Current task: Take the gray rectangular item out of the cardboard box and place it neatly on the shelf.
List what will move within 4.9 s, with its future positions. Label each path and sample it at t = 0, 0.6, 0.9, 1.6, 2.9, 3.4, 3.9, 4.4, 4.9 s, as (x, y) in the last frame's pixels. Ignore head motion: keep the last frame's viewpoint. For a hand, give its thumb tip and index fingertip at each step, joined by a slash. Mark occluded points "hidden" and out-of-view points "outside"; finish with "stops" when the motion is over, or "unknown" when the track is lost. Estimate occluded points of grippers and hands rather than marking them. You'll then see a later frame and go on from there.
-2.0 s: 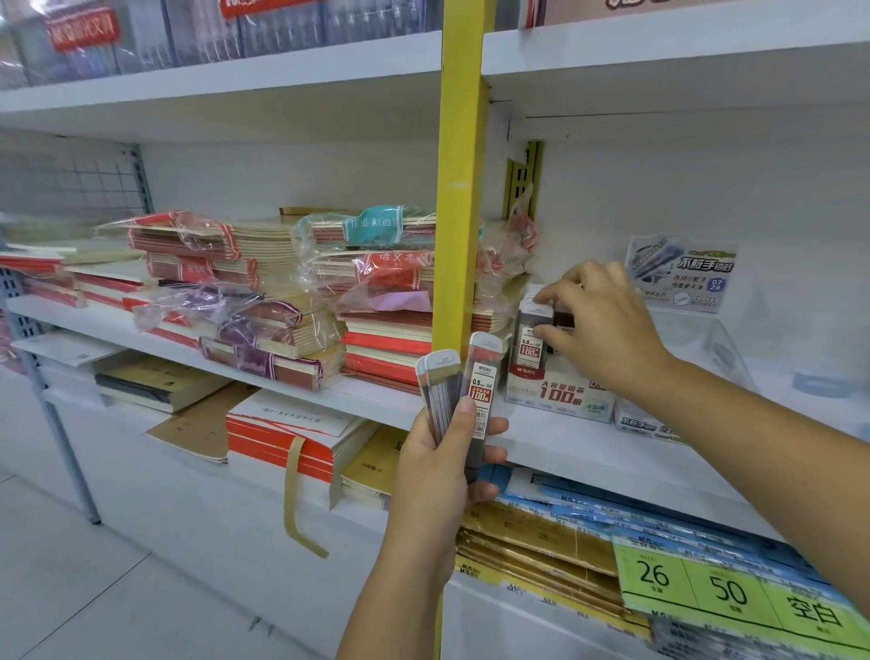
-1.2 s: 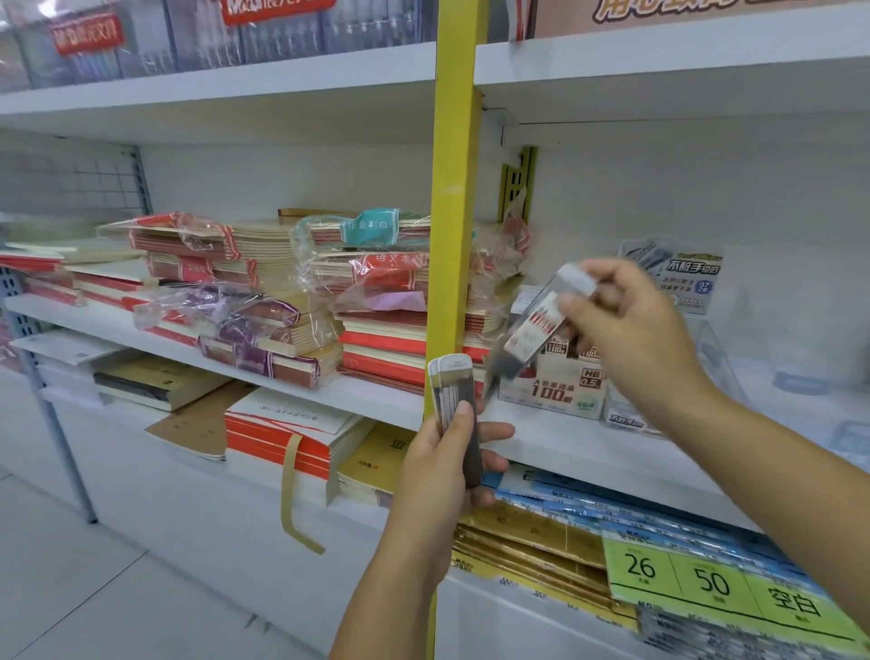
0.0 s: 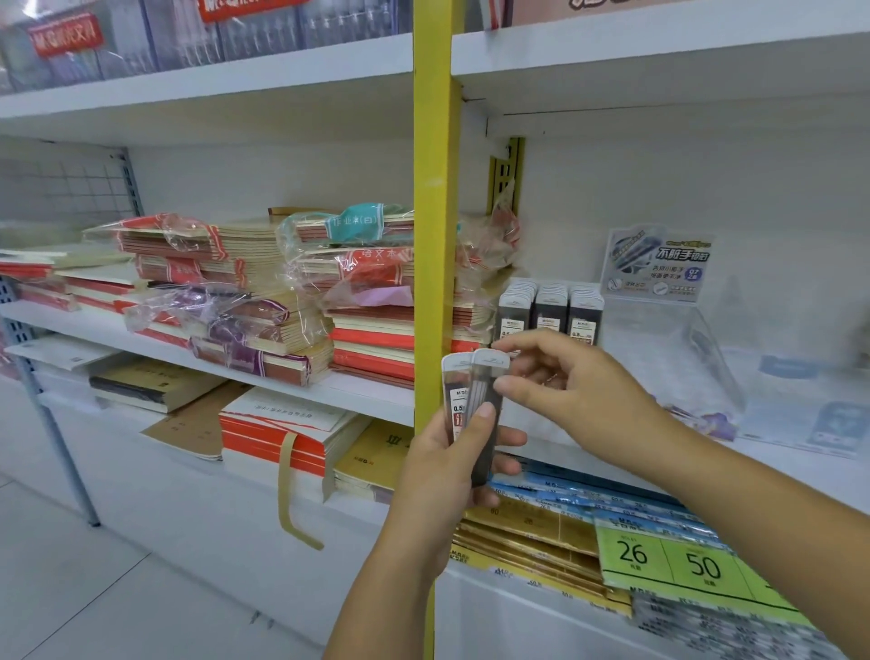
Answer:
gray rectangular pencil lead case: (484, 408) (535, 389) (561, 348) (545, 334) (547, 339) (547, 339) (547, 339) hidden hidden
gray rectangular pencil lead case: (458, 403) (485, 409) (476, 407) (470, 406) (543, 277) (512, 332) (520, 353) hidden hidden
left hand: (490, 400)/(500, 392) (532, 425)/(520, 407) (488, 410)/(499, 397) (478, 405)/(489, 395) (486, 410)/(492, 394) (503, 426)/(495, 393) (520, 532)/(510, 481) outside outside
right hand: (495, 383)/(486, 354) (527, 362)/(535, 327) (571, 318)/(581, 289) (541, 320)/(543, 295) (569, 256)/(574, 238) (520, 308)/(515, 287) (591, 373)/(577, 348) outside outside

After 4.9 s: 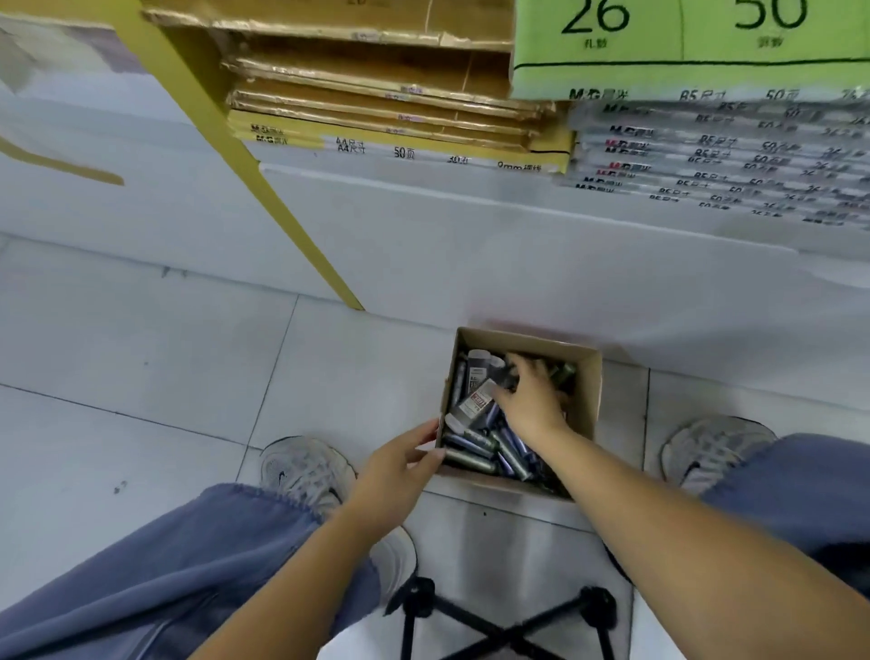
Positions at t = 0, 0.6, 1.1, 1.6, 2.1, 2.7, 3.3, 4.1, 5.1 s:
gray rectangular pencil lead case: (474, 404) (462, 419) (494, 396) (615, 394) (661, 425) (673, 423) (669, 423) (665, 422) (561, 419)
gray rectangular pencil lead case: (477, 372) (474, 369) (506, 355) (630, 336) (669, 384) (683, 385) (686, 384) (682, 385) (575, 349)
gray rectangular pencil lead case: hidden hidden hidden hidden (556, 416) (558, 425) (532, 431) (548, 472) (497, 357)
gray rectangular pencil lead case: hidden hidden hidden hidden hidden (545, 417) (515, 411) (544, 452) hidden
left hand: (440, 445)/(451, 413) (440, 446)/(450, 410) (440, 447)/(448, 413) (527, 430)/(520, 401) (564, 429)/(529, 411) (564, 440)/(552, 408) (539, 435)/(535, 409) (554, 489)/(553, 451) (547, 368)/(544, 363)
right hand: (489, 381)/(505, 351) (461, 397)/(479, 367) (496, 374)/(495, 356) (610, 356)/(613, 335) (652, 400)/(647, 368) (672, 405)/(659, 369) (672, 400)/(663, 364) (666, 398)/(661, 364) (553, 374)/(549, 332)

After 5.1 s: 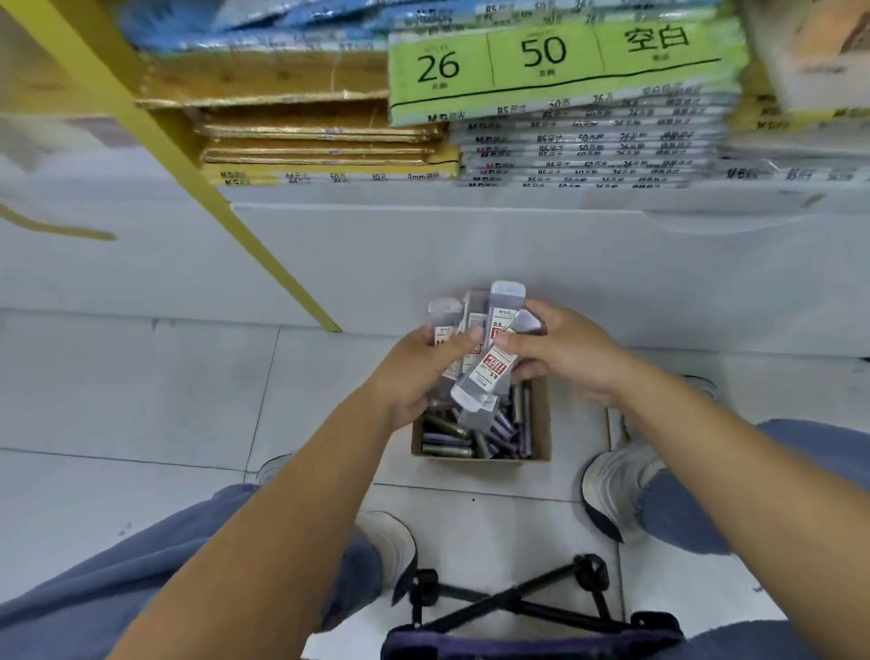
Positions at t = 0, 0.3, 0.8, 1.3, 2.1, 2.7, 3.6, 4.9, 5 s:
gray rectangular pencil lead case: (492, 366) (420, 308) hidden outside hidden hidden hidden hidden hidden
gray rectangular pencil lead case: (503, 317) (435, 226) outside outside outside outside outside hidden hidden
gray rectangular pencil lead case: hidden hidden hidden (191, 65) (131, 30) outside outside outside outside
gray rectangular pencil lead case: (474, 327) (396, 240) outside outside outside outside outside outside outside
gray rectangular pencil lead case: (446, 336) (376, 259) outside outside outside outside outside outside outside
left hand: (482, 335)/(486, 338) (443, 270)/(453, 274) outside outside outside outside outside outside outside
right hand: (491, 342)/(484, 310) (415, 246)/(423, 204) unknown

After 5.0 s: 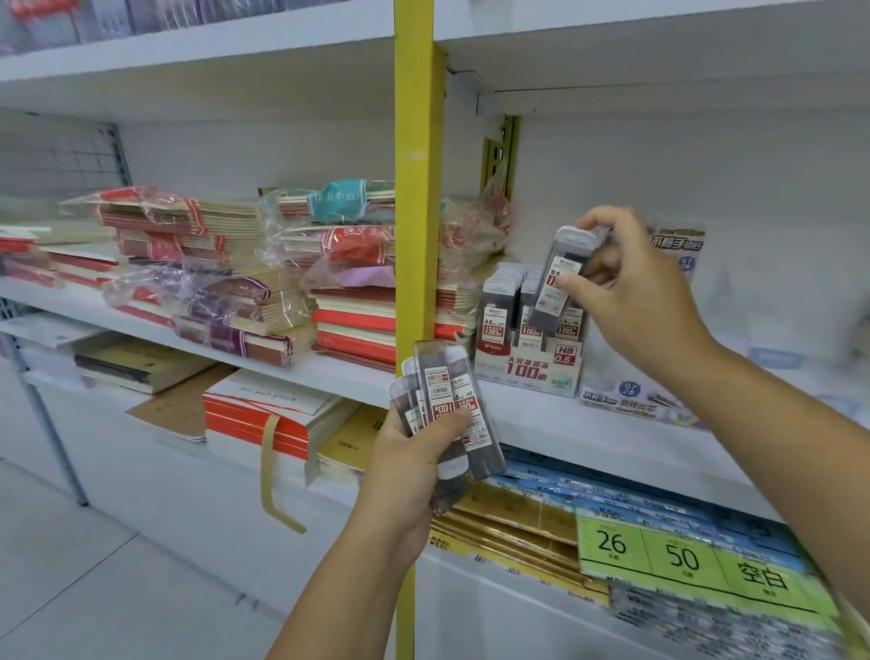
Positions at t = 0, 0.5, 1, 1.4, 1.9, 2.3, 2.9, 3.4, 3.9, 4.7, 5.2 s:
gray rectangular pencil lead case: (561, 280) (536, 321) (534, 325) (534, 325) (534, 325) hidden hidden hidden hidden hidden hidden
gray rectangular pencil lead case: (470, 414) (468, 416) (487, 423) (520, 419) (564, 264) (543, 295) (535, 323) stops
gray rectangular pencil lead case: (440, 407) (440, 407) (455, 413) (461, 419) (442, 405) (438, 409) (459, 412) (505, 435) (526, 440) (595, 276) (569, 325)
gray rectangular pencil lead case: (415, 399) (416, 399) (432, 402) (437, 407) (416, 396) (414, 399) (436, 399) (476, 433) (465, 424) (473, 419) (478, 421)
gray rectangular pencil lead case: (404, 411) (404, 410) (417, 414) (422, 420) (404, 407) (401, 410) (420, 409) (463, 440) (432, 424) (446, 417) (450, 420)
left hand: (468, 415)/(460, 401) (466, 413)/(457, 394) (488, 417)/(478, 398) (495, 420)/(490, 408) (467, 408)/(470, 420) (460, 410)/(461, 418) (482, 414)/(478, 418) (535, 452)/(517, 443) (498, 431)/(480, 411) (482, 412)/(499, 418) (488, 414)/(501, 410)
right hand: (553, 277)/(573, 231) (543, 304)/(552, 276) (505, 393)/(497, 370) (514, 434)/(528, 383) (551, 288)/(582, 208) (540, 306)/(558, 250) (554, 306)/(544, 271) (513, 406)/(517, 377) (545, 434)/(534, 405) (591, 278)/(623, 224) (577, 310)/(582, 285)

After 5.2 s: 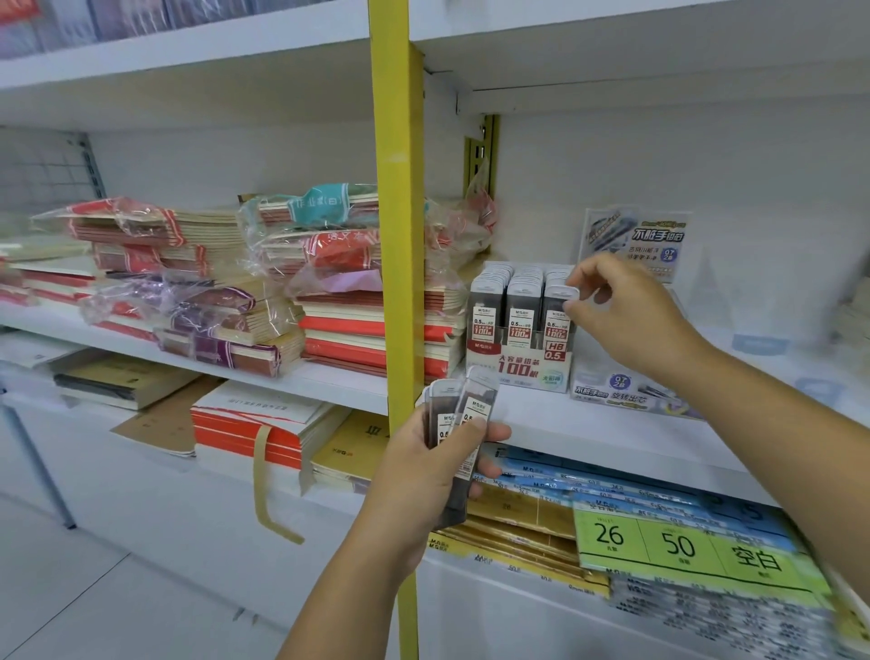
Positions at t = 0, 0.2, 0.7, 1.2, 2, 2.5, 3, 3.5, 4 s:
gray rectangular pencil lead case: (472, 422) (476, 420) (487, 418) (555, 381) (561, 308) (563, 330) (563, 330) (563, 330) hidden
gray rectangular pencil lead case: (443, 422) (447, 421) (457, 417) (481, 458) (464, 437) (472, 437) (535, 417) (600, 285) (557, 316)
gray rectangular pencil lead case: hidden hidden (437, 420) (460, 451) (444, 424) (450, 425) (496, 466) (478, 455) (469, 451)
left hand: (481, 414)/(494, 410) (485, 411)/(493, 400) (497, 406)/(501, 396) (504, 411)/(513, 405) (475, 399)/(488, 392) (485, 403)/(497, 391) (537, 424)/(539, 412) (498, 412)/(510, 411) (489, 407)/(499, 409)
right hand: (565, 306)/(568, 281) (570, 297)/(571, 280) (558, 343)/(539, 332) (570, 357)/(578, 330) (560, 290)/(560, 262) (584, 306)/(574, 274) (551, 380)/(544, 374) (617, 266)/(630, 246) (556, 304)/(558, 275)

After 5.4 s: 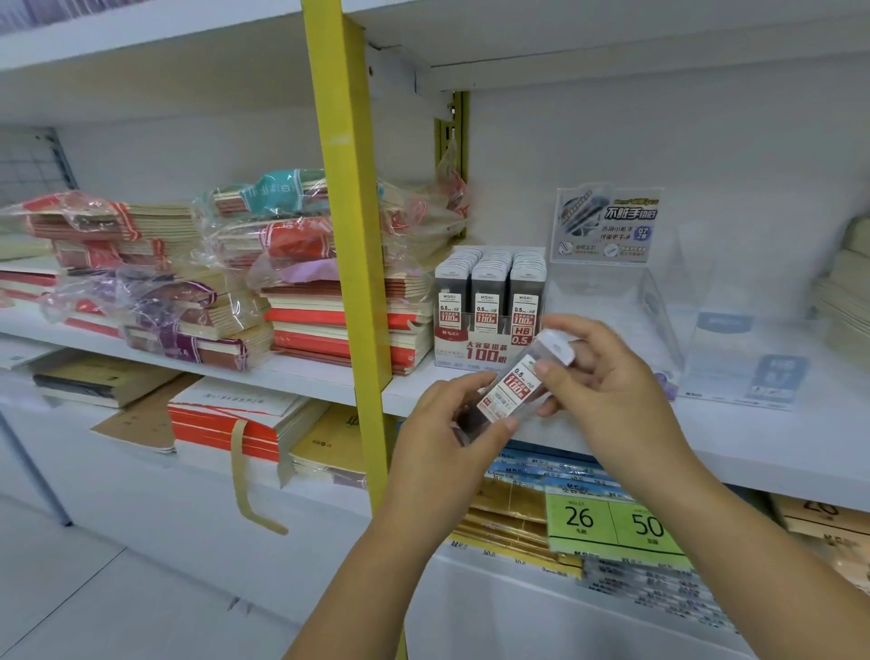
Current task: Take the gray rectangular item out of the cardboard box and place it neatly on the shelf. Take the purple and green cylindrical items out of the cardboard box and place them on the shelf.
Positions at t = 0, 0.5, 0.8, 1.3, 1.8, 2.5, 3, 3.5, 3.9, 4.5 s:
gray rectangular pencil lead case: (514, 388) (528, 277) (526, 298) (525, 323) hidden hidden hidden hidden hidden hidden
left hand: (510, 415)/(498, 370) (507, 368)/(483, 306) (505, 374)/(484, 310) (504, 415)/(496, 364) outside outside outside outside stops
right hand: (535, 358)/(537, 316) (533, 253)/(528, 230) (528, 276)/(521, 249) (577, 339)/(566, 286) outside outside outside outside outside outside

